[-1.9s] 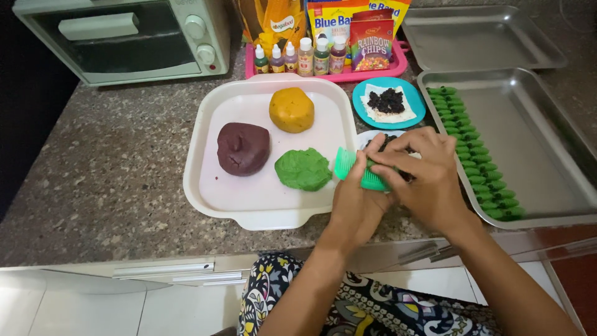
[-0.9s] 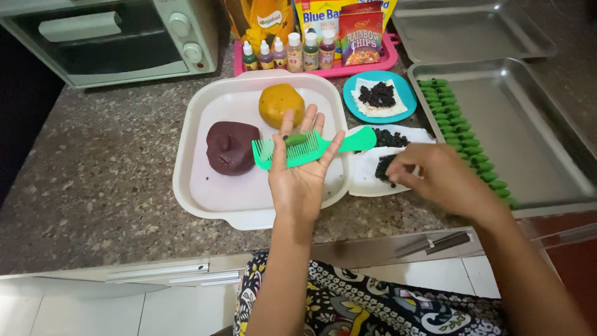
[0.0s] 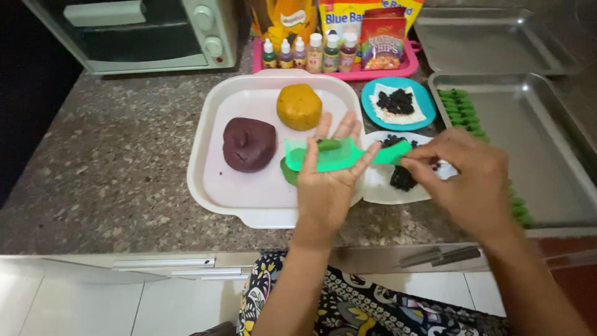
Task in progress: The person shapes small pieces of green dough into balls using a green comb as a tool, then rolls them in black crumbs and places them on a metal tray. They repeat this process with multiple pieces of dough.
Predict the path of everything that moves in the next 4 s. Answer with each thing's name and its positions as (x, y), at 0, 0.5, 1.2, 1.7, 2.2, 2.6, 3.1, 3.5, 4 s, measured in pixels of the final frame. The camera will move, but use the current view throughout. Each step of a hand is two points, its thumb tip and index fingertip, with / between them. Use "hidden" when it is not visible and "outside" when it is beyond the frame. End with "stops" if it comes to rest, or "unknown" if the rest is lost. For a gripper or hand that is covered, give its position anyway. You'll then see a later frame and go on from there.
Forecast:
green plastic comb: (349, 156) (344, 164) (350, 165) (353, 162) (352, 164) (358, 166) (370, 164) (395, 164) (417, 165)
small ridged green dough piece: (329, 145) (346, 151) (354, 151) (347, 151) (356, 151) (365, 152) (391, 147) (541, 158) (554, 205)
left hand: (309, 138)/(330, 114) (333, 141)/(355, 120) (335, 145)/(354, 126) (331, 140)/(352, 122) (335, 141)/(357, 123) (341, 139)/(365, 127) (348, 139)/(372, 122) (358, 137)/(382, 119) (379, 142)/(404, 123)
right hand: (402, 160)/(407, 158) (350, 149)/(353, 153) (347, 151)/(346, 137) (374, 138)/(367, 118) (354, 154)/(353, 135) (358, 160)/(358, 137) (384, 152)/(381, 142) (534, 169)/(527, 156) (571, 216)/(552, 205)

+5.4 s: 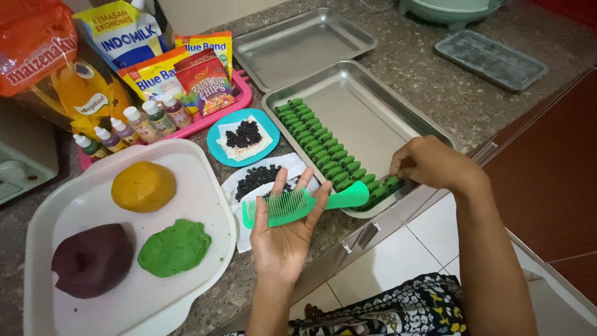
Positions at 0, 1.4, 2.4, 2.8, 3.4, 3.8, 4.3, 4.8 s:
green plastic comb: (306, 203) (92, 259) (98, 256) (91, 256) (106, 250) (123, 249) (108, 248) (135, 237)
small green dough ball: hidden hidden hidden hidden hidden (210, 237) (200, 236) (135, 265)
left hand: (258, 196)/(286, 172) (7, 288)/(46, 224) (19, 285)/(47, 228) (8, 288)/(38, 230) (32, 275)/(55, 226) (52, 275)/(71, 227) (37, 277)/(55, 230) (77, 257)/(90, 218)
right hand: (405, 172)/(394, 178) (192, 259)/(188, 239) (204, 236)/(205, 244) (180, 243)/(204, 247) (204, 251)/(199, 246) (204, 243)/(202, 243) (194, 245)/(195, 247) (129, 279)/(122, 269)

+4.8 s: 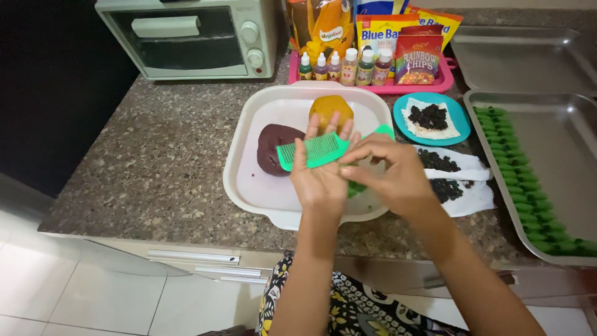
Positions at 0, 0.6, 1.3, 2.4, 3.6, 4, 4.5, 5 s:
green plastic comb: (336, 147) (340, 152) (311, 139) (316, 140) (322, 141) (325, 141) stops
small green dough ball: (351, 165) (325, 167) (298, 168) (304, 170) (309, 172) stops
left hand: (298, 138)/(315, 116) (309, 141)/(322, 123) (273, 130)/(287, 108) (280, 132)/(294, 110) (283, 133)/(298, 109) (286, 133)/(302, 110) stops
right hand: (340, 173)/(342, 162) (329, 186)/(324, 187) (349, 162)/(346, 156) (349, 167)/(351, 161) (356, 165)/(351, 160) (365, 170)/(363, 163) (359, 165)/(355, 160) (353, 171)/(348, 172)

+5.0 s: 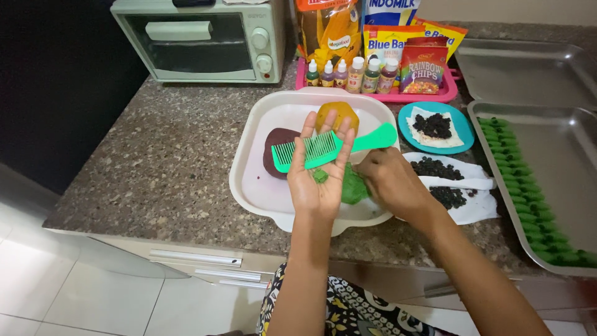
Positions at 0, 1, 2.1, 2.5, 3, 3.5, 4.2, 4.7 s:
green plastic comb: (334, 147) (355, 153) (367, 160) stops
small green dough ball: (320, 175) (338, 180) (349, 184) (352, 188) (350, 189) (351, 191) (347, 188) (348, 195)
left hand: (297, 136)/(313, 115) (320, 138)/(339, 115) (334, 143)/(357, 124) (339, 148)/(365, 130) (336, 145)/(363, 129) (335, 147)/(362, 128) (329, 149)/(356, 129) (331, 148)/(361, 130)
right hand: (359, 175)/(353, 176) (349, 176)/(334, 172) (363, 182)/(349, 176) (353, 191)/(352, 185) (355, 193)/(352, 187) (349, 195)/(346, 184) (355, 188)/(344, 180) (350, 194)/(345, 190)

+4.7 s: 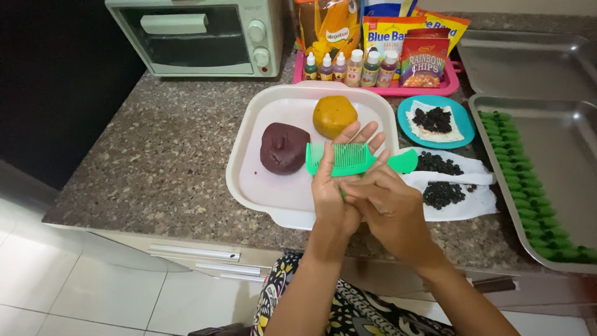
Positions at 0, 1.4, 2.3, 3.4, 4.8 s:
green plastic comb: (362, 161) (317, 143) (327, 145) (367, 155) (370, 161)
small green dough ball: (343, 192) (308, 177) (315, 178) (347, 187) (348, 189)
left hand: (327, 145)/(357, 126) (274, 140)/(292, 114) (284, 140)/(302, 115) (329, 142)/(355, 119) (336, 145)/(373, 127)
right hand: (346, 192)/(340, 188) (363, 164)/(354, 159) (364, 163)/(360, 156) (357, 186)/(348, 181) (346, 189)/(347, 184)

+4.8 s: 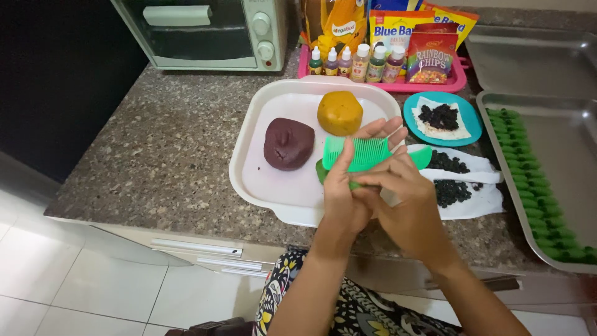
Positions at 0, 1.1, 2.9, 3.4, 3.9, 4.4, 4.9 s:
green plastic comb: (377, 157) (375, 153) (413, 169) (365, 151) (395, 167) stops
left hand: (342, 140)/(380, 123) (327, 136)/(366, 115) (331, 140)/(365, 111) (300, 146)/(330, 112) (312, 131)/(355, 110) (314, 135)/(357, 107) (322, 141)/(347, 109)
right hand: (352, 185)/(353, 180) (362, 180)/(361, 177) (340, 148)/(323, 95) (299, 199)/(285, 137) (347, 156)/(341, 100) (336, 126)/(336, 85) (331, 129)/(327, 87)

